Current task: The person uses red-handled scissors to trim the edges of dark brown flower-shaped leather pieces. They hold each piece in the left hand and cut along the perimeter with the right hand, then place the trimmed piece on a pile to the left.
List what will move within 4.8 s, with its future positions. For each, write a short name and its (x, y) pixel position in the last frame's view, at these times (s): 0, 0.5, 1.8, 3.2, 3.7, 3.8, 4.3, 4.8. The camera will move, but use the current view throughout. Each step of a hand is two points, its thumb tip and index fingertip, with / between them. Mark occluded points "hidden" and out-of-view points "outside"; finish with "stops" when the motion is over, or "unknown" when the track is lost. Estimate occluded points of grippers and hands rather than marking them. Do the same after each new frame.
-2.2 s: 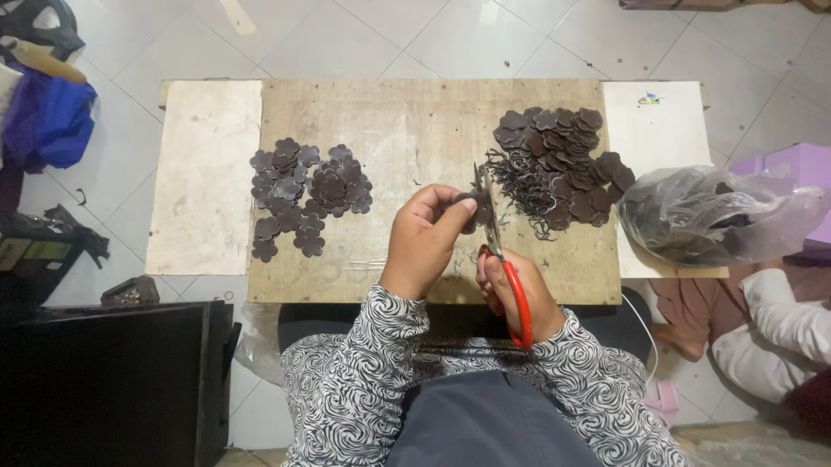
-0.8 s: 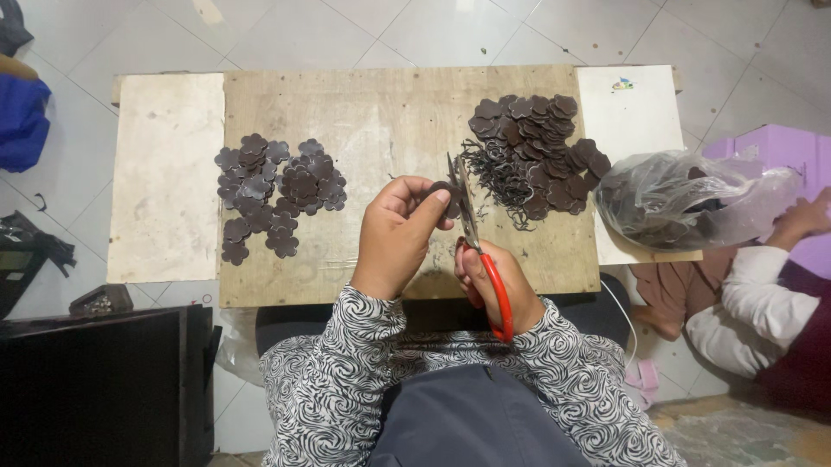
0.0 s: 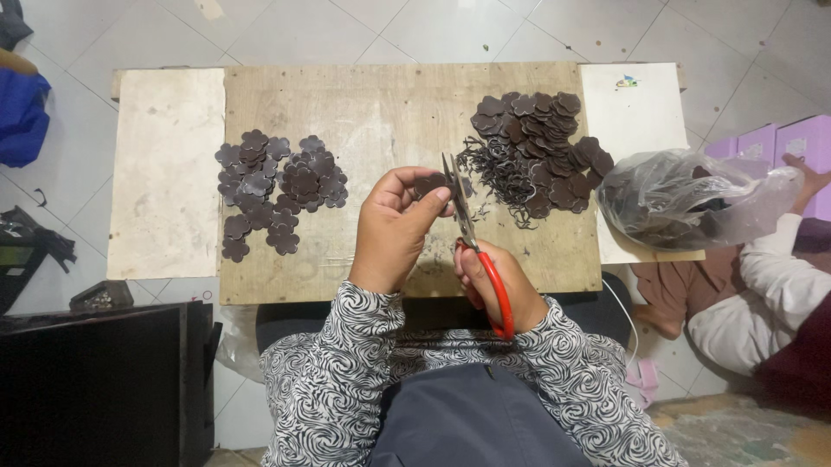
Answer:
left hand: (444, 192)/(439, 174) (447, 196)/(440, 175) (439, 196)/(439, 168) (447, 192)/(424, 158) (447, 195)/(405, 149) stops

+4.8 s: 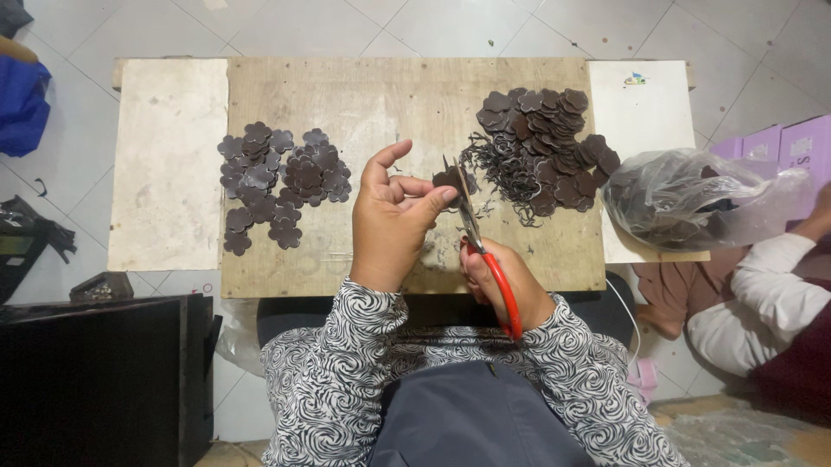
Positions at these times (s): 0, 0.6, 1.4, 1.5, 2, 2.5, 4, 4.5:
dark brown leather flower piece: (451, 184) (459, 196) (468, 202) (466, 201) (468, 200) (462, 194) (445, 189) (441, 183)
left hand: (451, 193)/(409, 146) (460, 202)/(453, 189) (464, 204)/(463, 205) (464, 205)/(463, 203) (468, 203)/(462, 207) (458, 193)/(460, 197) (441, 185)/(442, 187) (445, 189)/(442, 176)
right hand: (474, 255)/(468, 275) (485, 261)/(462, 270) (492, 255)/(463, 266) (492, 255)/(463, 266) (485, 248)/(467, 263) (483, 247)/(472, 267) (472, 249)/(470, 272) (470, 245)/(470, 271)

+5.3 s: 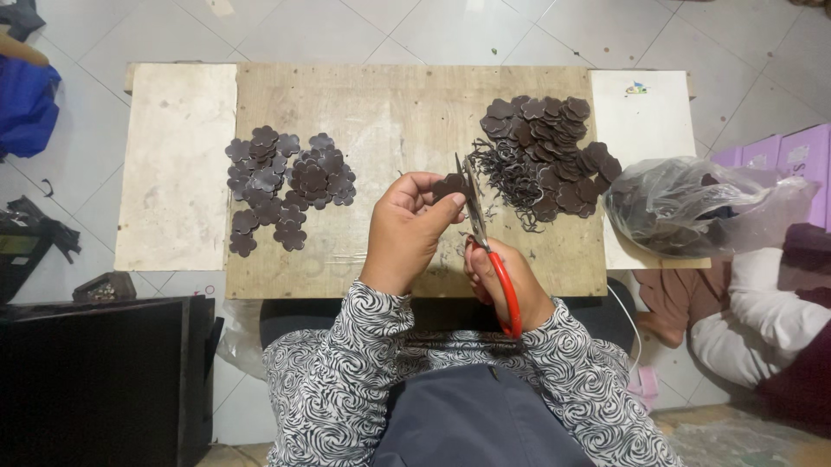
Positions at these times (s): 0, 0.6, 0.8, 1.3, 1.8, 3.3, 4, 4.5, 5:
dark brown leather flower piece: (451, 191) (447, 187) (446, 187) (445, 185) (451, 191) (459, 191) (461, 195) (470, 202) (466, 200)
left hand: (456, 198)/(451, 184) (448, 192)/(444, 178) (449, 190)/(443, 178) (450, 192)/(439, 171) (454, 198)/(436, 171) (456, 198)/(435, 169) (461, 203)/(442, 173) (465, 207)/(459, 201) (464, 203)/(462, 200)
right hand: (477, 248)/(474, 273) (477, 250)/(472, 273) (475, 250)/(470, 275) (475, 252)/(472, 276) (479, 256)/(475, 277) (483, 257)/(473, 276) (481, 259)/(470, 274) (490, 262)/(461, 278) (495, 260)/(468, 278)

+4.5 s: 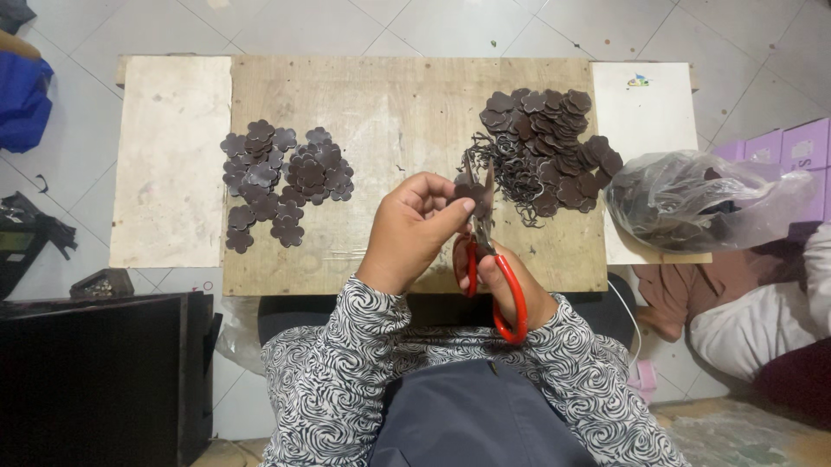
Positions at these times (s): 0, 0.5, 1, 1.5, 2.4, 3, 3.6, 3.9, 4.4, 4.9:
dark brown leather flower piece: (470, 198) (466, 196) (466, 196) (470, 202) (475, 200) (463, 197) (451, 193) stops
left hand: (465, 203)/(459, 197) (463, 199)/(462, 196) (465, 198)/(464, 193) (465, 201)/(469, 199) (470, 202)/(467, 205) (455, 194)/(457, 194) (449, 187)/(450, 187) (445, 185)/(447, 184) (451, 192)/(447, 183) (452, 191)/(448, 182)

